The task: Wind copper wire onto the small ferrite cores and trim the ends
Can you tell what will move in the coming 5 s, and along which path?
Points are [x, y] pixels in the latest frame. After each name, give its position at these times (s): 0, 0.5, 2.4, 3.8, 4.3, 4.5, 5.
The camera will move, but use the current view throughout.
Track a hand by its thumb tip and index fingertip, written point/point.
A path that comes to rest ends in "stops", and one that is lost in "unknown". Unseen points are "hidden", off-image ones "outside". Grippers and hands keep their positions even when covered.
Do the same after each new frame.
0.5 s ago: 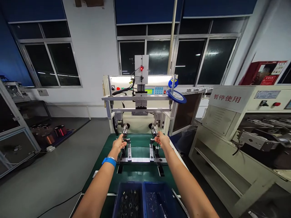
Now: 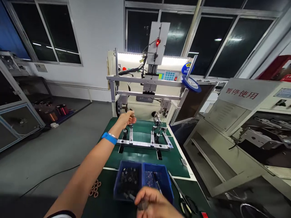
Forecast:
copper-wound ferrite core: [143, 205] outside hidden hidden hidden hidden hidden
copper-wound ferrite core: [122, 151] [111, 210] hidden hidden hidden hidden hidden
dark bare ferrite core: hidden hidden [161, 127] [159, 157] [159, 130] [160, 126] [160, 128]
dark bare ferrite core: hidden hidden [125, 172] [125, 182] [125, 178] [124, 176] [124, 172]
left hand: [133, 113]/[134, 117] [113, 212]/[119, 206] [125, 172]/[127, 167] [124, 183]/[127, 176] unknown
right hand: [141, 207]/[135, 202] outside [159, 126]/[161, 127] [160, 156]/[157, 155] [157, 129]/[159, 128] [159, 124]/[162, 126] [159, 127]/[162, 128]

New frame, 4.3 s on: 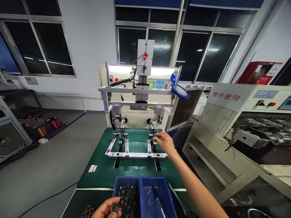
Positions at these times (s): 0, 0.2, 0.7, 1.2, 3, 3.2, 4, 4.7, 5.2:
dark bare ferrite core: [120, 199] [120, 197] [119, 192] [121, 192] hidden hidden [121, 172] [121, 129] [121, 132]
right hand: [153, 137]/[154, 136] [155, 132]/[157, 133] [155, 134]/[158, 135] [154, 137]/[157, 137] stops

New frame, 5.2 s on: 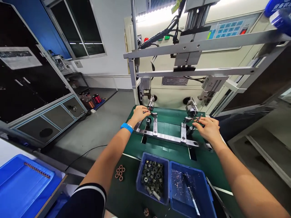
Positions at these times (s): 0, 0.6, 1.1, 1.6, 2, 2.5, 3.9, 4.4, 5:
dark bare ferrite core: [149, 111] [151, 115] [149, 116] hidden hidden hidden [150, 113] [151, 115] [149, 119]
left hand: [149, 113]/[148, 112] [149, 116]/[149, 115] [149, 116]/[148, 114] [148, 204]/[153, 199] [149, 173]/[152, 170] [149, 105]/[148, 105] [148, 114]/[148, 113] [148, 116]/[148, 114] [101, 184]/[102, 177]

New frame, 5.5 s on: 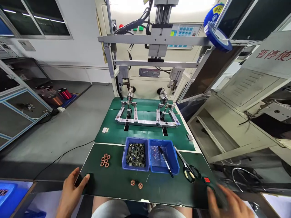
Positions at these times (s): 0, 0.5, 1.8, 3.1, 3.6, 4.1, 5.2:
copper-wound ferrite core: [140, 185] [146, 189] [151, 206] hidden [143, 195] [145, 199] [142, 189]
left hand: [88, 172]/[81, 167] [127, 189]/[124, 180] [148, 206]/[148, 204] [141, 190]/[138, 189] [141, 192]/[140, 191] [143, 197]/[145, 190] [140, 188]/[144, 180]
right hand: [204, 188]/[205, 186] [141, 193]/[141, 186] [155, 199]/[148, 205] [144, 191]/[140, 186] [146, 194]/[142, 187] [148, 195]/[143, 196] [147, 191]/[146, 189]

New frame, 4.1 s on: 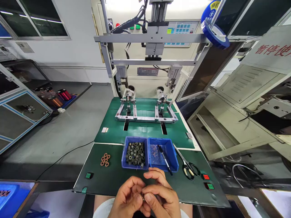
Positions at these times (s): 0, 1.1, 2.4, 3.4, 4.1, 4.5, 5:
copper-wound ferrite core: [143, 197] [141, 187] [143, 192] [144, 191] [143, 190] [143, 187] [143, 190]
left hand: [141, 195]/[144, 188] [138, 186]/[143, 179] [140, 190]/[144, 186] [145, 192]/[144, 185] [141, 189]/[143, 184] [141, 186]/[144, 181] [143, 189]/[144, 184]
right hand: [147, 192]/[142, 194] [146, 189]/[145, 187] [149, 193]/[146, 194] [151, 191]/[149, 195] [151, 191]/[148, 192] [148, 189]/[148, 189] [150, 191]/[149, 195]

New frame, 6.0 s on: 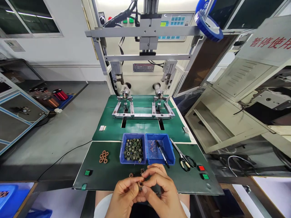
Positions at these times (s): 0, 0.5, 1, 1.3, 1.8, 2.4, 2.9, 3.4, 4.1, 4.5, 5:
copper-wound ferrite core: [140, 184] [140, 185] [140, 182] [141, 182] [141, 183] [141, 185] [142, 184] [143, 189] [145, 195] [146, 197] hidden
left hand: [139, 183]/[141, 179] [141, 184]/[142, 179] [140, 181]/[142, 177] [139, 182]/[140, 177] [141, 182]/[142, 178] [142, 184]/[143, 179] [142, 183]/[142, 177] [141, 185]/[146, 183] [143, 193]/[145, 185] [146, 190]/[154, 186] [153, 194]/[153, 205]
right hand: [146, 184]/[146, 190] [147, 184]/[148, 192] [145, 183]/[146, 188] [145, 184]/[146, 189] [145, 185]/[146, 190] [146, 186]/[148, 191] [146, 187]/[147, 190] [147, 185]/[143, 179] [149, 187]/[145, 194] [148, 189]/[146, 193] [153, 186]/[149, 189]

